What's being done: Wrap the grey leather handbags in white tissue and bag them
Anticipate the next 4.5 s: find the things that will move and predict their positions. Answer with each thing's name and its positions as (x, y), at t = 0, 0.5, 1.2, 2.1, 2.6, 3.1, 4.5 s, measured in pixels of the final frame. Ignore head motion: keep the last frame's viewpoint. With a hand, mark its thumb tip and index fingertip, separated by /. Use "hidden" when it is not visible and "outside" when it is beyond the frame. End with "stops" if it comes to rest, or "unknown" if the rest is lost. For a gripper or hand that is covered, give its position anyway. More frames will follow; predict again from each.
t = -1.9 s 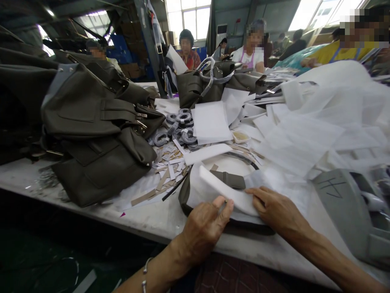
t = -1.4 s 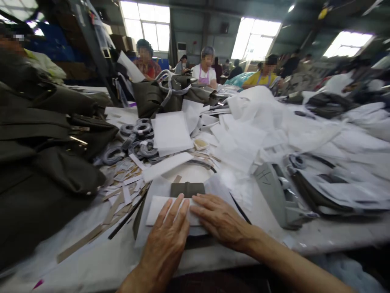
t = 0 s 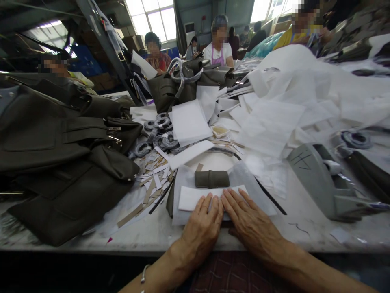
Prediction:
white rectangular foam pad: (212, 199) (210, 196) (205, 190) (208, 195) (204, 192) (206, 194) (202, 192)
translucent plastic strip: hidden hidden hidden (274, 171) (241, 278) (212, 207) (224, 195)
left hand: (221, 223)/(223, 204) (216, 212)/(223, 200) (210, 202)/(217, 189) (217, 209)/(223, 197) (219, 206)/(223, 196) (215, 213)/(220, 197) (212, 207)/(220, 190)
right hand: (228, 221)/(220, 199) (227, 210)/(220, 194) (289, 194)/(282, 191) (290, 186)/(294, 188) (219, 251)/(223, 235) (223, 151)/(222, 154) (226, 187)/(225, 190)

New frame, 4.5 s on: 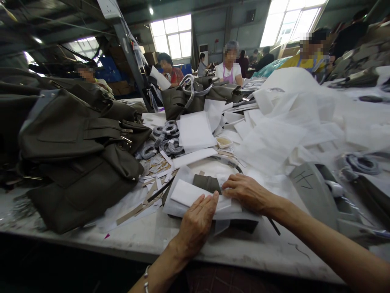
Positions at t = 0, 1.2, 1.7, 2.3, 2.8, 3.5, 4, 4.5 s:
grey leather handbag with tissue cover: (208, 195) (201, 185) (206, 186) (214, 192) (214, 193) (215, 192) (214, 189) (221, 187)
white rectangular foam pad: (201, 198) (185, 181) (203, 192) (214, 198) (215, 200) (213, 196) (213, 193) (213, 187)
translucent plastic strip: (222, 203) (202, 192) (223, 194) (235, 199) (236, 195) (241, 194) (237, 189) (239, 190)
left hand: (210, 214)/(219, 197) (184, 196)/(196, 183) (212, 208)/(224, 198) (230, 223)/(239, 210) (234, 223)/(239, 208) (228, 216)/(244, 203) (228, 215)/(240, 204) (227, 206)/(238, 204)
right hand: (225, 196)/(224, 199) (221, 178)/(215, 179) (235, 229)/(232, 236) (236, 246)/(237, 263) (266, 205)/(263, 217) outside unknown

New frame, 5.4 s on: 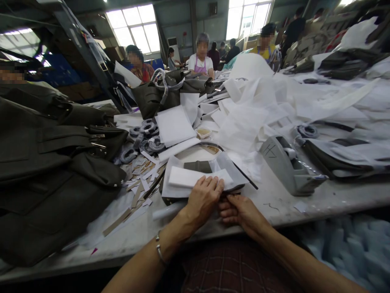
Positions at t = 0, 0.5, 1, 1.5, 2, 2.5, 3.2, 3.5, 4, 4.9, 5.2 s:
pale blue foam rod: (189, 207) (201, 200) (204, 199) (206, 200) (208, 199) (202, 197) stops
left hand: (219, 191)/(223, 182) (219, 191)/(223, 183) (218, 192)/(223, 184) (218, 193)/(223, 184) (219, 192)/(222, 186) (220, 192)/(226, 183) (223, 195)/(227, 184) (220, 196)/(226, 186) (217, 195)/(222, 187) (228, 203)/(225, 188) (230, 207)/(226, 190)
right hand: (223, 194)/(223, 201) (227, 189)/(225, 190) (240, 191)/(241, 192) (236, 194)/(242, 192) (245, 196)/(248, 195) (234, 215)/(226, 214) (236, 216)/(226, 200) (238, 211)/(229, 194) (232, 217)/(227, 213) (218, 178)/(220, 182) (218, 178)/(219, 180)

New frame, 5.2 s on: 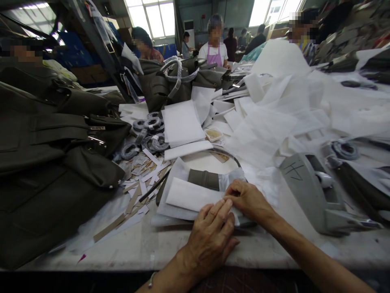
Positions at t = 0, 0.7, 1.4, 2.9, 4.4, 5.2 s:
grey leather handbag with tissue cover: (203, 192) (203, 192) (204, 194) (205, 195) (215, 199) (214, 198)
white rectangular foam pad: (201, 199) (200, 197) (202, 199) (204, 198) (218, 204) (218, 205)
translucent plastic strip: (229, 194) (227, 197) (228, 197) (231, 196) (242, 195) (241, 195)
pale blue foam rod: (203, 222) (203, 222) (203, 222) (203, 222) (203, 222) (225, 232)
left hand: (239, 241)/(236, 216) (234, 228)/(238, 214) (234, 231)/(237, 213) (236, 231)/(235, 213) (189, 181)/(184, 184) (188, 232)/(196, 215)
right hand: (226, 196)/(227, 199) (360, 202)/(355, 210) (366, 248)/(365, 249) (226, 182)/(219, 162) (208, 228)/(195, 208) (207, 222)/(195, 207)

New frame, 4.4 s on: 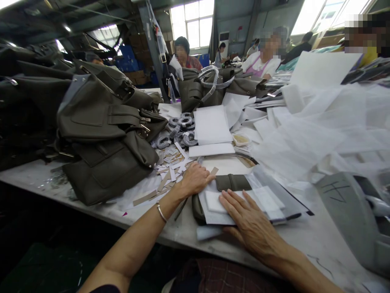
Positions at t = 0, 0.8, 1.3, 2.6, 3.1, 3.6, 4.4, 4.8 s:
grey leather handbag with tissue cover: (239, 195) (239, 193) (240, 194) (226, 189) (226, 191) (226, 189) stops
white rectangular foam pad: (241, 201) (243, 201) (242, 199) (225, 194) (226, 195) (226, 193) stops
translucent plastic strip: (267, 200) (267, 201) (267, 201) (255, 191) stops
pale blue foam rod: (244, 225) (249, 224) (242, 214) stops
translucent plastic strip: hidden hidden hidden hidden hidden (255, 151) (275, 176) (286, 183)
left hand: (214, 175)/(208, 178) (211, 216)/(220, 204) (209, 217)/(217, 204) (195, 203)/(204, 197) (193, 203)/(203, 198) (193, 202)/(204, 196) stops
right hand: (228, 221)/(219, 199) (229, 215)/(219, 197) (232, 211)/(218, 198) (328, 244)/(319, 241) (249, 146)/(247, 137) (253, 142)/(252, 141) (282, 185)/(280, 190) (293, 184)/(297, 188)

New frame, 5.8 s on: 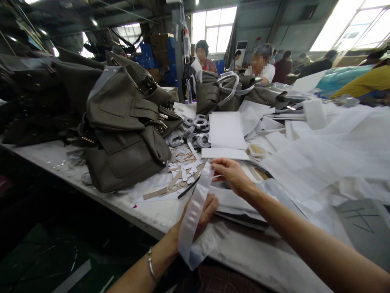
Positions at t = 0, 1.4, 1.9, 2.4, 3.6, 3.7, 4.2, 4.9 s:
grey leather handbag with tissue cover: (239, 202) (248, 191) (243, 190) (241, 178) (262, 198) (262, 199) (263, 204) (265, 203)
white rectangular foam pad: (235, 199) (244, 189) (234, 182) (228, 170) (262, 201) (263, 202) (265, 207) (266, 206)
translucent plastic strip: (277, 204) (277, 204) (254, 187) (246, 178) (293, 214) stops
pale blue foam rod: (275, 217) (275, 217) (264, 206) (256, 185) (292, 236) stops
translucent plastic strip: (193, 216) (208, 200) (197, 195) (198, 193) (233, 213) (230, 206) (231, 223) (228, 242)
left hand: (213, 205)/(213, 195) (200, 200)/(212, 187) (201, 200)/(200, 182) (200, 196)/(199, 180) (225, 209)/(237, 203) (224, 211)/(236, 204) (232, 217)/(235, 212) (230, 211)/(237, 209)
right hand: (209, 166)/(211, 165) (244, 238)/(237, 235) unknown

